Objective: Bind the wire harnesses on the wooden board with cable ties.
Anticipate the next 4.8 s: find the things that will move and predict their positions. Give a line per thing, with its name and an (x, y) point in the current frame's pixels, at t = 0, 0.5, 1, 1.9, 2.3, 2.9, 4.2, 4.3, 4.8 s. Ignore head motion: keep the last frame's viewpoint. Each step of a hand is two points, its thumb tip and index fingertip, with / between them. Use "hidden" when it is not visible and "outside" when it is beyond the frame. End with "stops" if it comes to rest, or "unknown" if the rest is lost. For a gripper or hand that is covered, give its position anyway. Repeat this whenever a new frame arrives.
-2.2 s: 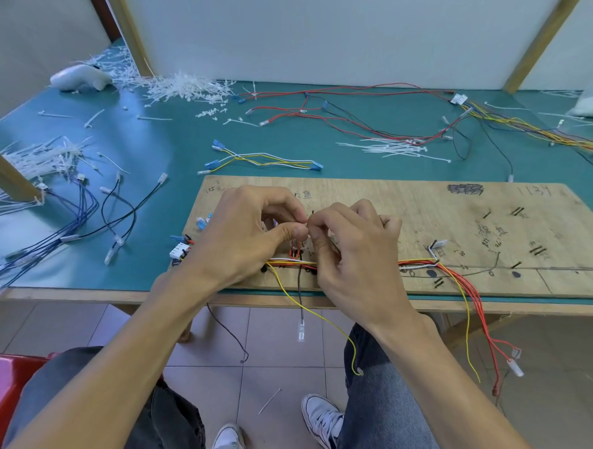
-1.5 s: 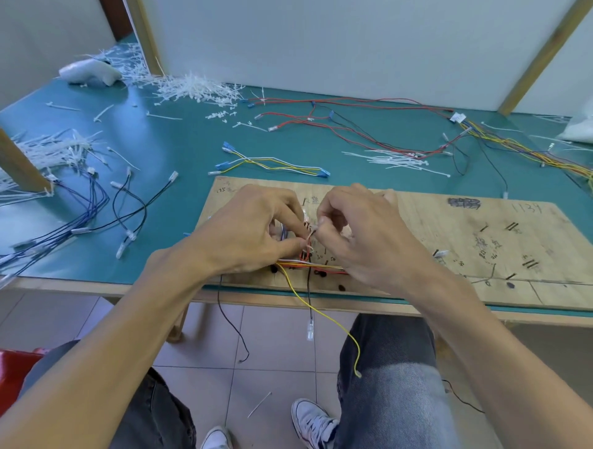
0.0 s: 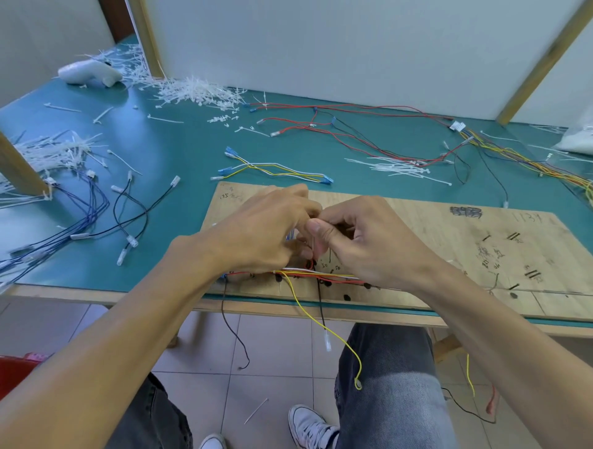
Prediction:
white cable tie: (311, 243) (311, 245) (337, 243) stops
white cable tie: hidden hidden hidden (407, 170) (383, 199) (356, 233) (331, 253) (330, 253) (329, 258)
left hand: (308, 249)/(310, 251) (305, 251)/(311, 237) (314, 259)/(328, 253) (333, 201)/(360, 182) (367, 226)/(369, 240) (337, 290)/(324, 276) (336, 290)/(331, 291) (334, 282)/(329, 283) (337, 258)/(331, 264)
right hand: (314, 223)/(326, 255) (310, 229)/(319, 257) (432, 176)/(430, 177) (440, 172)/(442, 169) (400, 201)/(393, 182) (359, 219)/(359, 226) (324, 255)/(327, 254) (325, 255)/(328, 251) (332, 259)/(331, 252)

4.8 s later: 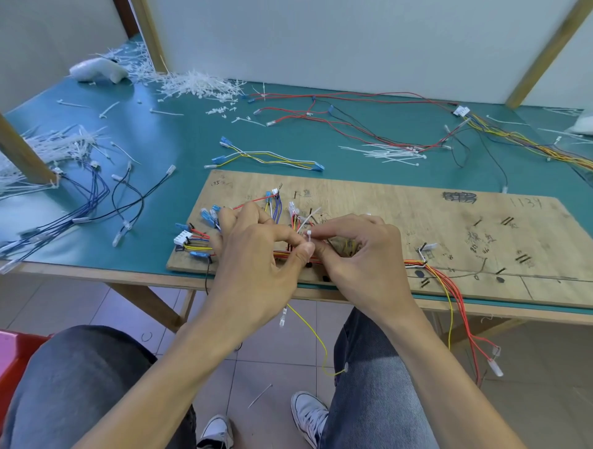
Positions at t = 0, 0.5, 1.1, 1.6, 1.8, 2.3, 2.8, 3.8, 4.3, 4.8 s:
white cable tie: (309, 240) (308, 239) (301, 246) (302, 243) (302, 243) (308, 238) (313, 227) (310, 235) (317, 249) (317, 249)
left hand: (315, 240)/(309, 246) (316, 239)/(313, 245) (307, 230)/(303, 241) (310, 227)/(307, 233) (307, 228)/(306, 233) (313, 224)/(311, 229) (304, 206)/(314, 210) (303, 200)/(301, 212) (333, 213)/(326, 213) (343, 248)/(345, 211)
right hand: (312, 241)/(311, 234) (312, 244)/(308, 236) (305, 246)/(298, 244) (298, 250)/(298, 248) (299, 244)/(297, 248) (306, 249)/(309, 250) (305, 257)/(305, 256) (303, 253)/(309, 252) (347, 219)/(353, 225) (417, 170)/(423, 164)

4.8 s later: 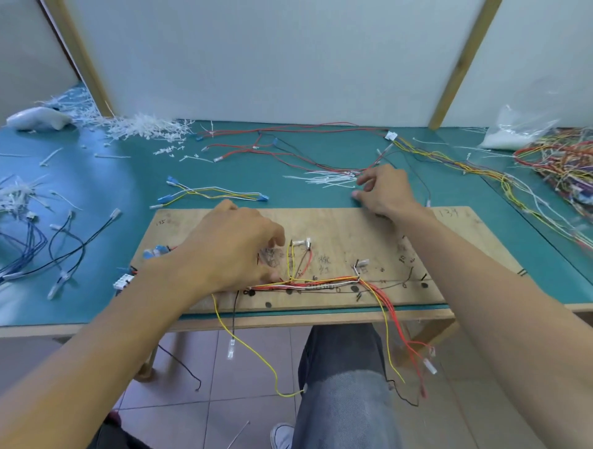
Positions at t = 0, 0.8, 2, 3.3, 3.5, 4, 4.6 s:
white cable tie: hidden (334, 180) (304, 249) (292, 250) (292, 252) (287, 270) (288, 267)
left hand: (284, 273)/(284, 238) (291, 246)/(281, 218) (277, 282)/(289, 274) (271, 277)/(266, 280) (273, 276)/(264, 280) (274, 279)/(266, 282) (282, 298)/(280, 302)
right hand: (352, 193)/(357, 186) (369, 190)/(366, 193) (309, 231)/(304, 247) (296, 237)/(296, 247) (294, 239)/(296, 250) (285, 259)/(285, 255) (291, 257)/(285, 256)

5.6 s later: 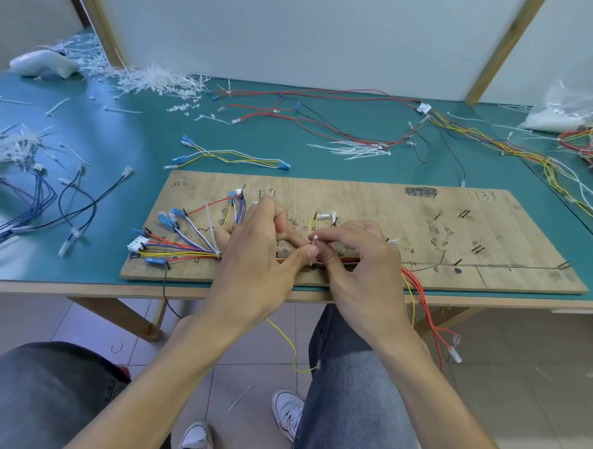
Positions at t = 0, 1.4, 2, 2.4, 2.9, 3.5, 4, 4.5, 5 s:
left hand: (312, 247)/(278, 235) (308, 236)/(306, 241) (316, 232)/(314, 235) (316, 221)/(316, 229) (311, 211)/(319, 216) (306, 232)/(312, 232) (298, 238)/(291, 230) (293, 263)/(289, 240) (285, 267)/(281, 248)
right hand: (318, 245)/(313, 237) (307, 258)/(307, 247) (308, 244)/(306, 254) (309, 254)/(309, 253) (311, 255)/(309, 257) (313, 254)/(307, 252) (314, 255)/(311, 252) (373, 230)/(358, 216) (376, 257)/(373, 254)

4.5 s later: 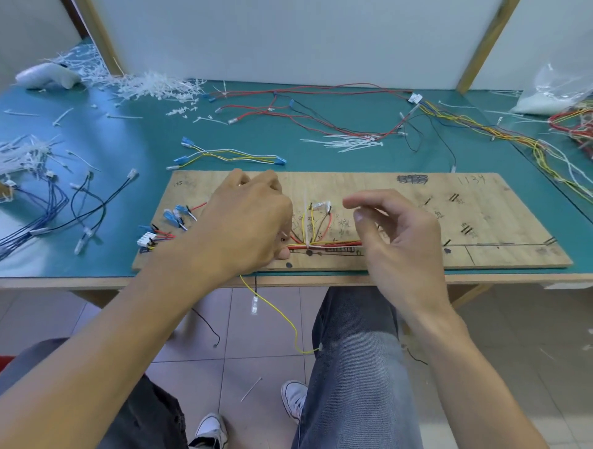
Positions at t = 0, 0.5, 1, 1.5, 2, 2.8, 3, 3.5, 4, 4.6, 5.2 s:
white cable tie: hidden hidden hidden (357, 144) (365, 144) (366, 188) (373, 196) (382, 201) (385, 199) (377, 213) (369, 223)
left hand: (291, 250)/(286, 229) (284, 255)/(278, 237) (287, 253)/(281, 235) (285, 252)/(283, 237) (286, 252)/(283, 235) (354, 201)/(329, 173) (372, 214)/(367, 219) (382, 213)/(389, 225) (356, 246)/(359, 242) (339, 247)/(342, 245) (334, 243)/(341, 237)
right hand: (363, 215)/(347, 202) (368, 241)/(365, 238) (390, 252)/(382, 240) (377, 147)/(377, 143) (387, 146)/(388, 150) (393, 175)/(395, 162) (384, 193)/(386, 177) (382, 203)/(374, 199) (399, 178)/(391, 190) (381, 191)/(377, 196) (367, 207)/(365, 206)

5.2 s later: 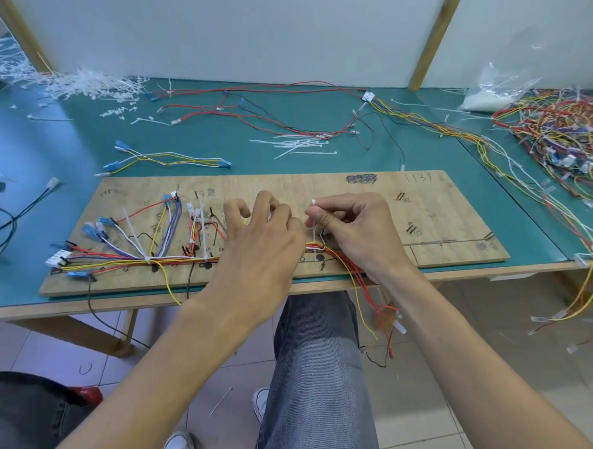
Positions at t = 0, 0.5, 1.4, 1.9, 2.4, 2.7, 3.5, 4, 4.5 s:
white cable tie: (314, 227) (318, 248) (318, 236) (318, 236) (314, 239) (312, 237) (311, 236) (315, 237) (317, 226)
left hand: (278, 250)/(285, 243) (309, 277)/(310, 267) (324, 228)/(320, 232) (324, 227)/(320, 235) (319, 220)/(315, 235) (315, 218)/(305, 229) (315, 217)/(310, 232) (322, 215)/(318, 224) (315, 201)/(318, 208)
right hand: (311, 210)/(309, 209) (312, 227)/(314, 230) (315, 234)/(316, 232) (317, 234)/(317, 229) (317, 237)/(313, 235) (310, 243)/(309, 235) (311, 244)/(311, 236) (317, 232)/(316, 233) (318, 245)/(319, 247)

